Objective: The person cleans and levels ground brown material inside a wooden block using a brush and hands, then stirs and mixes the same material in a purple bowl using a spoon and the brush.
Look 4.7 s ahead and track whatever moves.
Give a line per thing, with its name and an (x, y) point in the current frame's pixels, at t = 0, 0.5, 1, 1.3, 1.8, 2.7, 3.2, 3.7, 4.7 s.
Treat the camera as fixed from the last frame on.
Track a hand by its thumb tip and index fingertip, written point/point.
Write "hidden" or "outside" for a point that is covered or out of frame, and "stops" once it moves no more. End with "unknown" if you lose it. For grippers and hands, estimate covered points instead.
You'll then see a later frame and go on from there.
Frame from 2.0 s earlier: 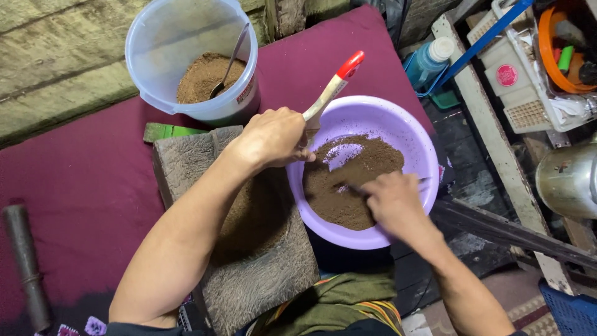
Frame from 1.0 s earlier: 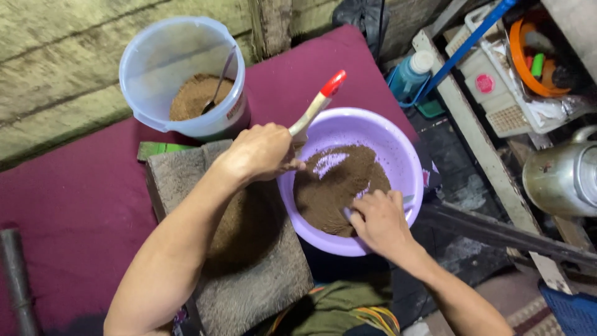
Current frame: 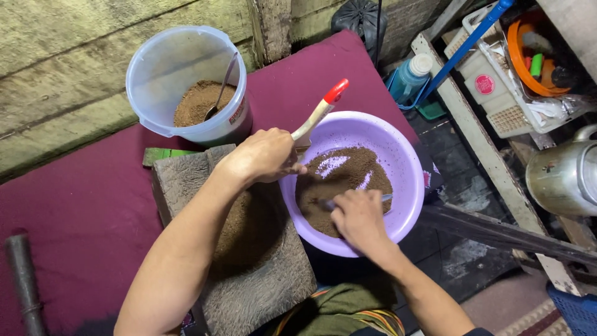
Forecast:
metal stirring spoon: (336, 203) (336, 196) (352, 207) (369, 190) (359, 195) (374, 208) (350, 200) (338, 204) (351, 218)
left hand: (301, 171)/(292, 165) (302, 170)/(293, 163) (302, 172)/(296, 161) (302, 172)/(295, 160) (301, 172)/(294, 158) (300, 171)/(295, 159) (301, 170)/(295, 158) (297, 163)/(289, 153) (289, 165)/(288, 160)
right hand: (338, 212)/(337, 210) (339, 205)/(338, 202) (358, 215)/(357, 212) (370, 194)/(371, 191) (361, 203)/(358, 200) (371, 206)/(376, 205) (352, 206)/(354, 206) (343, 207)/(341, 206) (351, 221)/(354, 222)

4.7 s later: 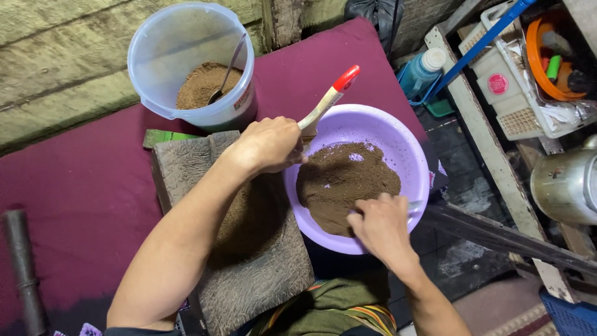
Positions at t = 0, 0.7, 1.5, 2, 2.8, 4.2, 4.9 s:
wooden paintbrush with red tip: (324, 104) (326, 105) (335, 118) (355, 152) (351, 135) (320, 103) (337, 127)
metal stirring spoon: (356, 214) (356, 199) (339, 211) (357, 185) (354, 199) (330, 168) (378, 203)
left hand: (297, 156)/(296, 150) (304, 158)/(295, 142) (310, 171)/(305, 158) (327, 190)/(315, 174) (309, 171)/(310, 160) (293, 152)/(289, 147) (304, 171)/(297, 162)
right hand: (356, 217)/(358, 217) (358, 202)/(356, 200) (340, 215)/(339, 213) (360, 192)/(353, 195) (358, 201)/(355, 201) (343, 173)/(336, 172) (381, 208)/(377, 204)

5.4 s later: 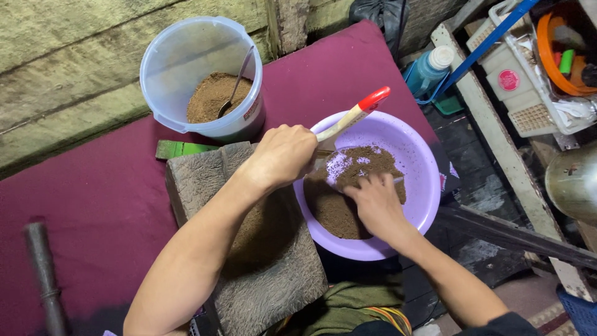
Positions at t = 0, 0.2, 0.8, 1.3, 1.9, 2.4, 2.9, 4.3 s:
wooden paintbrush with red tip: (347, 120) (344, 119) (345, 124) (343, 126) (341, 126) (338, 123) (339, 123) (326, 107)
metal stirring spoon: (345, 189) (372, 200) (356, 231) (362, 213) (355, 213) (379, 192) (380, 186) (338, 204)
left hand: (306, 162)/(304, 157) (309, 167)/(305, 156) (309, 172)/(306, 165) (308, 175)/(305, 166) (307, 176)/(304, 167) (307, 174)/(303, 165) (308, 173)/(304, 165) (297, 156)/(294, 141)
right hand: (358, 196)/(347, 196) (380, 213)/(374, 208) (360, 235)/(358, 235) (370, 213)/(366, 212) (360, 218)/(355, 215) (383, 203)/(379, 195) (391, 201)/(384, 195) (342, 213)/(339, 208)

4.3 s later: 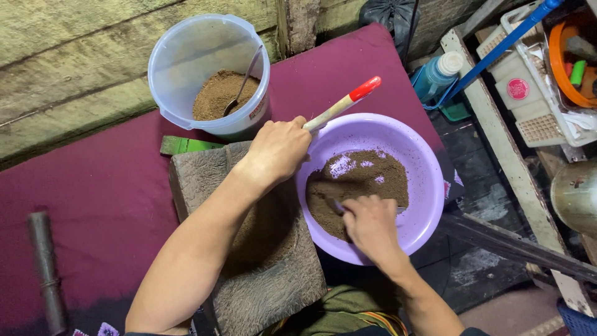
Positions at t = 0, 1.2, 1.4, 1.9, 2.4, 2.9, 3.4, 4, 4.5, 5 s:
wooden paintbrush with red tip: (336, 109) (343, 119) (343, 118) (347, 125) stops
metal stirring spoon: (343, 207) (355, 181) (337, 195) (391, 195) (364, 215) (379, 204) (368, 218) (376, 196) (386, 199) (401, 179)
left hand: (305, 157)/(302, 142) (308, 164)/(308, 156) (309, 164)/(307, 157) (311, 170)/(310, 162) (314, 173)/(305, 157) (311, 169)/(311, 161) stops
right hand: (348, 216)/(345, 212) (371, 197)/(360, 183) (349, 203)/(342, 201) (405, 209)/(399, 205) (370, 225)/(363, 215) (389, 205)/(383, 204) (370, 224)/(372, 224) (384, 202)/(378, 196) (391, 203)/(387, 197) (410, 186)/(404, 178)

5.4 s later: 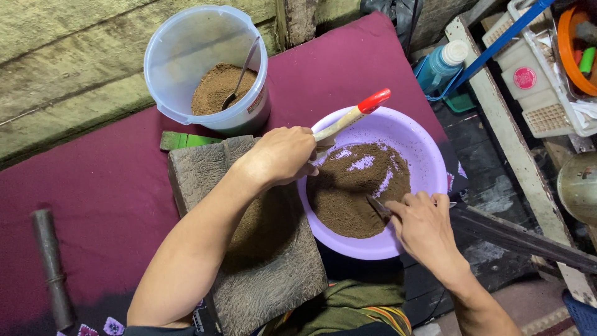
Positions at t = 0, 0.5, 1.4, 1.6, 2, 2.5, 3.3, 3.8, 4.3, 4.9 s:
metal stirring spoon: (384, 211) (383, 215) (357, 197) (332, 195) (365, 215) (381, 186) (353, 198) (355, 195) (346, 226) (355, 196)
left hand: (310, 169)/(310, 161) (311, 166)/(310, 158) (310, 166)/(309, 159) (311, 166)/(309, 158) (310, 171)/(308, 163) (300, 167)/(306, 165) (297, 156)/(307, 164) (298, 161)/(305, 157) (305, 168)/(307, 158) (305, 168)/(309, 154)
right hand: (394, 218)/(390, 214) (376, 218)/(382, 221) (365, 205)/(358, 199) (342, 203)/(335, 197) (374, 216)/(368, 215) (386, 192)/(381, 187) (365, 200)/(363, 201) (365, 203)/(359, 196) (357, 229)/(348, 225) (364, 205)/(356, 197)

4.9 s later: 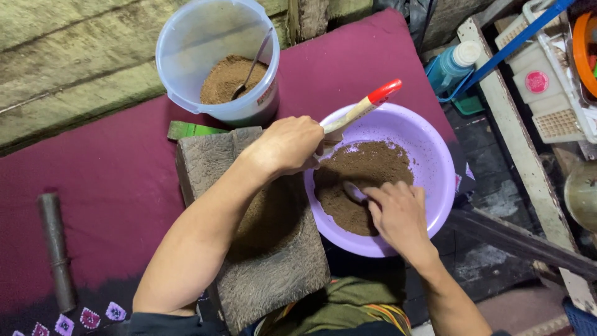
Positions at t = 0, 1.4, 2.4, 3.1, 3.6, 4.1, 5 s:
metal stirring spoon: (362, 195) (368, 175) (395, 185) (356, 194) (379, 197) (379, 194) (359, 198)
right hand: (371, 204)/(363, 196) (376, 188)/(373, 178) (402, 198)/(395, 191) (364, 207)/(358, 196) (389, 209)/(382, 200) (393, 204)/(385, 199) (379, 214)/(366, 203)

